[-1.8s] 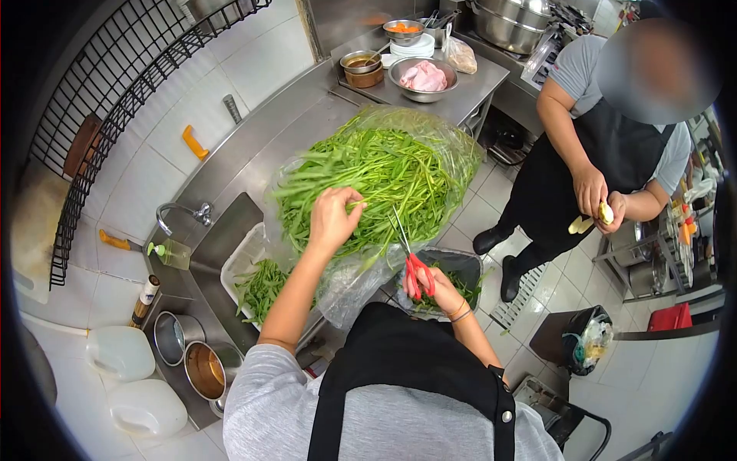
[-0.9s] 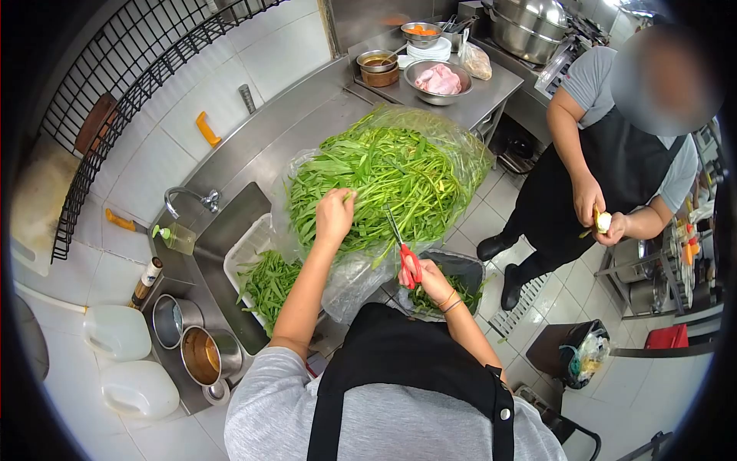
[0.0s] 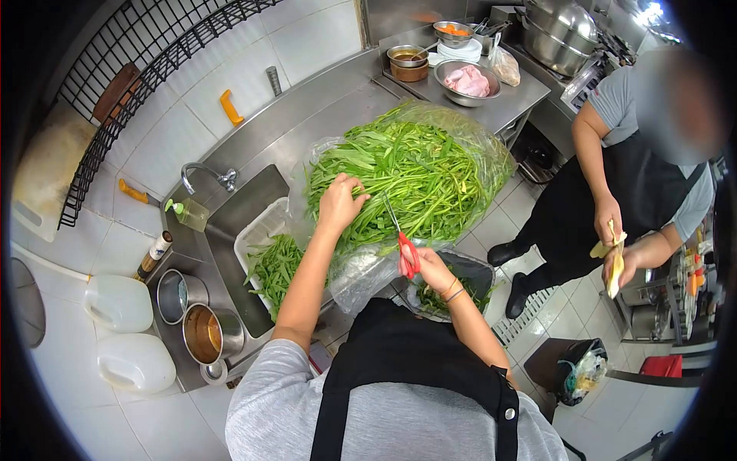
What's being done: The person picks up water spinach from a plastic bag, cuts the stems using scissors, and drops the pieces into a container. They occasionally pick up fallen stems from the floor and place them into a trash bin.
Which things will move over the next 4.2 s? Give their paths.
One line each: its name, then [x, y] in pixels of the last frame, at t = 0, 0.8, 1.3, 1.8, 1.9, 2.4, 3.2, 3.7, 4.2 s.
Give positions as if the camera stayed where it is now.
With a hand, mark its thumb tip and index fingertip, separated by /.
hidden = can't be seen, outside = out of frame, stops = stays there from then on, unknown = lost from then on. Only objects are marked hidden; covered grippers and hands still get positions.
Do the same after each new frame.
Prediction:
red-handled scissors: [403, 240] [413, 241] [417, 247] [415, 251] [417, 253] [426, 261] [412, 246] stops
leafy water spinach bunch: [355, 191] [365, 230] [343, 214] [362, 222] [365, 227] [355, 223] [362, 222] [365, 225] [370, 222]
left hand: [366, 197]/[358, 188] [382, 230]/[373, 228] [359, 207]/[345, 208] [377, 223]/[368, 215] [378, 227]/[370, 219] [367, 215]/[354, 216] [381, 217]/[371, 208] [381, 222]/[373, 216] [383, 221]/[371, 217]
right hand: [404, 247]/[403, 272] [420, 246]/[417, 273] [421, 254]/[422, 276] [415, 266]/[419, 282] unknown

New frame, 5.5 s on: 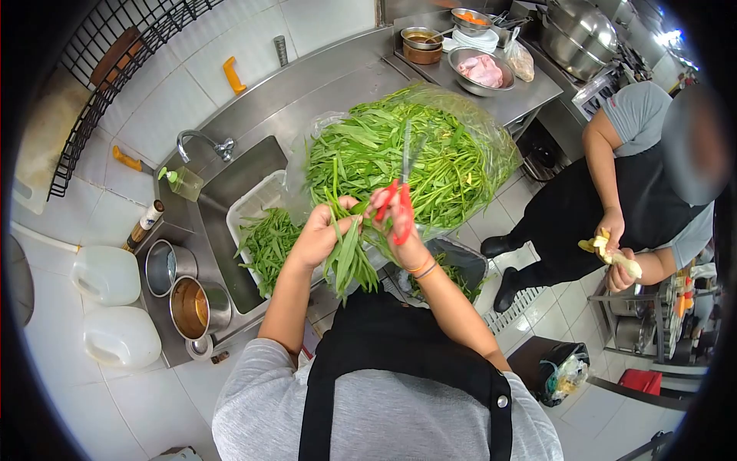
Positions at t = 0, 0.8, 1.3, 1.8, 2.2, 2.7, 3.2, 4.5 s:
red-handled scissors: [401, 187] [465, 250] [476, 259] [467, 230] [488, 235] [525, 286] [546, 290] [414, 264]
leafy water spinach bunch: [347, 242] [279, 226] hidden hidden hidden hidden hidden hidden
leafy water spinach stalk: hidden hidden [403, 175] [437, 264] [475, 249] [503, 274] [544, 273] hidden
left hand: [359, 221]/[362, 213] [423, 215]/[402, 183] [397, 187]/[387, 173] [443, 264]/[441, 242] [422, 209]/[425, 200] [419, 201]/[421, 200] [410, 212]/[414, 198] [378, 207]/[376, 201]
right hand: [396, 215]/[378, 200] [451, 257]/[454, 259] [466, 272]/[459, 271] [444, 239]/[458, 240] [470, 248]/[481, 240] [517, 308]/[521, 293] [530, 298]/[545, 293] [432, 270]/[415, 297]

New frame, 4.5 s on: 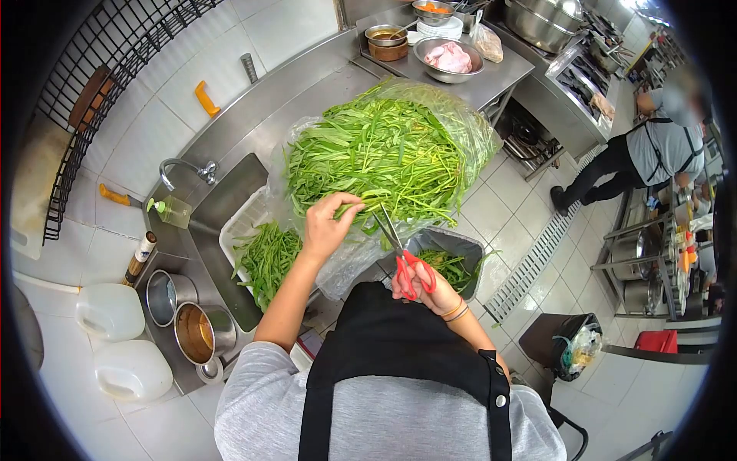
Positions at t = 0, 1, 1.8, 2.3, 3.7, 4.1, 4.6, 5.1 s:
red-handled scissors: [403, 257] [466, 283] [422, 242] [426, 239] [481, 269] [463, 284] [424, 241] [442, 254]
water spinach stalk: hidden hidden [378, 219] [386, 217] [476, 230] [443, 223] [393, 211] [388, 217]
left hand: [359, 206]/[356, 200] [438, 237]/[435, 236] [347, 212]/[348, 220] [365, 210]/[366, 215] [469, 234]/[470, 227] [448, 234]/[439, 229] [399, 209]/[396, 200] [398, 212]/[391, 209]
right hand: [422, 261]/[409, 290] [470, 285]/[460, 305] [426, 242]/[416, 267] [427, 240]/[419, 261] [487, 280]/[465, 293] [469, 281]/[453, 299] [425, 242]/[421, 263] [444, 263]/[437, 281]

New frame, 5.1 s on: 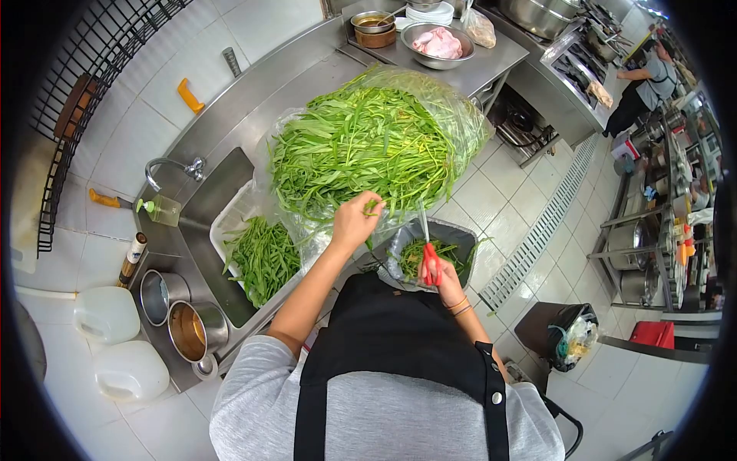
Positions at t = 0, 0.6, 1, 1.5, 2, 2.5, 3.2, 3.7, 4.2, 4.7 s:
red-handled scissors: [428, 248] [417, 231] [416, 240] [436, 258] [411, 238] [411, 249] [430, 253] [471, 268] [480, 266] [520, 266]
water spinach stalk: [371, 211] [211, 224] [244, 248] hidden hidden hidden hidden hidden hidden hidden
long water spinach stems: hidden hidden hidden hidden [373, 194] [373, 203] [443, 201] [457, 233] [452, 235] [499, 223]
left hand: [382, 206]/[375, 202] [186, 226]/[187, 227] [290, 178]/[286, 177] [284, 186]/[279, 185] [359, 204]/[358, 200] [353, 213]/[346, 208] [406, 210]/[409, 197] [418, 229]/[420, 214] [423, 203]/[416, 223] [386, 201]/[385, 203]
right hand: [431, 258]/[424, 276] [419, 238]/[412, 258] [417, 247]/[411, 267] [435, 267]/[428, 284] [408, 247]/[405, 265] [410, 259]/[406, 277] [436, 273]/[419, 285] [476, 278]/[455, 290] [495, 270]/[470, 285] [535, 273]/[509, 284]

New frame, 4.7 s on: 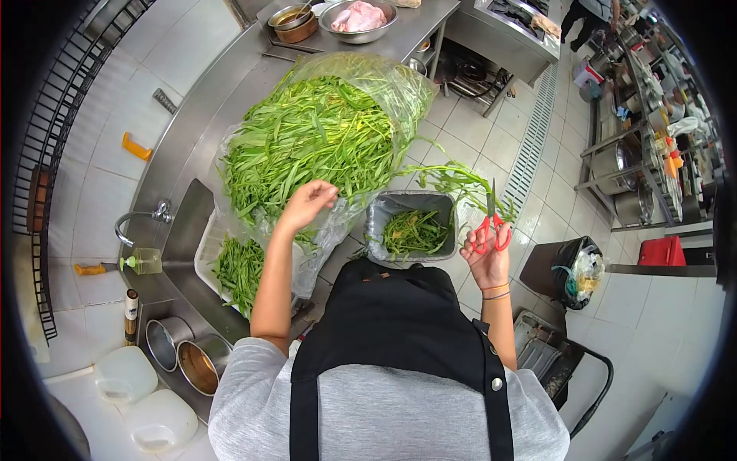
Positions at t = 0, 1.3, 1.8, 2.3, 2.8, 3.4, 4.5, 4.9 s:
red-handled scissors: [493, 220] [455, 234] [448, 232] [445, 240] [465, 251] [453, 273] [489, 321] [488, 332]
long water spinach stems: [458, 180] [437, 191] [422, 194] [405, 234] [405, 205] hidden hidden hidden
left hand: [334, 190]/[336, 192] [423, 185]/[426, 181] [414, 199]/[417, 174] [405, 236]/[392, 239] [407, 212]/[398, 207] [238, 266]/[221, 259] [479, 260]/[479, 249] [467, 244]/[464, 234]
right hand: [511, 223]/[486, 242] [481, 236]/[452, 267] [465, 234]/[445, 261] [453, 242]/[442, 263] [472, 251]/[459, 267] [451, 264]/[447, 281] [483, 322]/[486, 332] [483, 331]/[486, 332]

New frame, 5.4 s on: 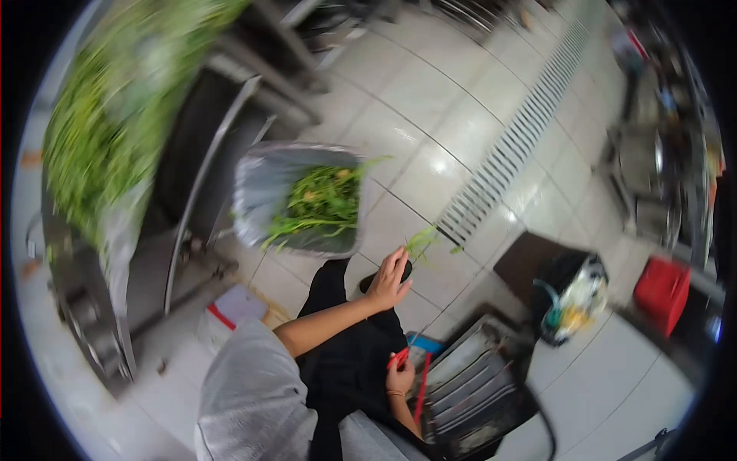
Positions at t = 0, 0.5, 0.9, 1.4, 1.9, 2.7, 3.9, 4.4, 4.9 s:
red-handled scissors: [402, 356] [382, 340] [354, 318] [377, 311] [379, 317] [386, 331] [147, 296] [104, 277] [101, 252]
small water spinach sprig: [419, 242] [251, 243] hidden hidden hidden hidden hidden hidden hidden
water spinach scraps: [254, 221] [254, 221] [254, 221] [254, 221] [276, 216] [225, 265] hidden hidden hidden
left hand: [408, 280]/[404, 252] [284, 295]/[271, 271] [255, 285]/[245, 274] [299, 231]/[290, 219] [295, 218]/[295, 218] [252, 301]/[241, 274] [57, 260]/[58, 246] [49, 193]/[46, 186] unknown
right hand: [393, 355]/[398, 364] [373, 347]/[384, 352] [345, 325]/[360, 334] [368, 324]/[376, 320] [397, 311]/[391, 312] [373, 332]/[381, 342] [145, 310]/[156, 317] [107, 304]/[119, 310] [103, 280]/[117, 285]

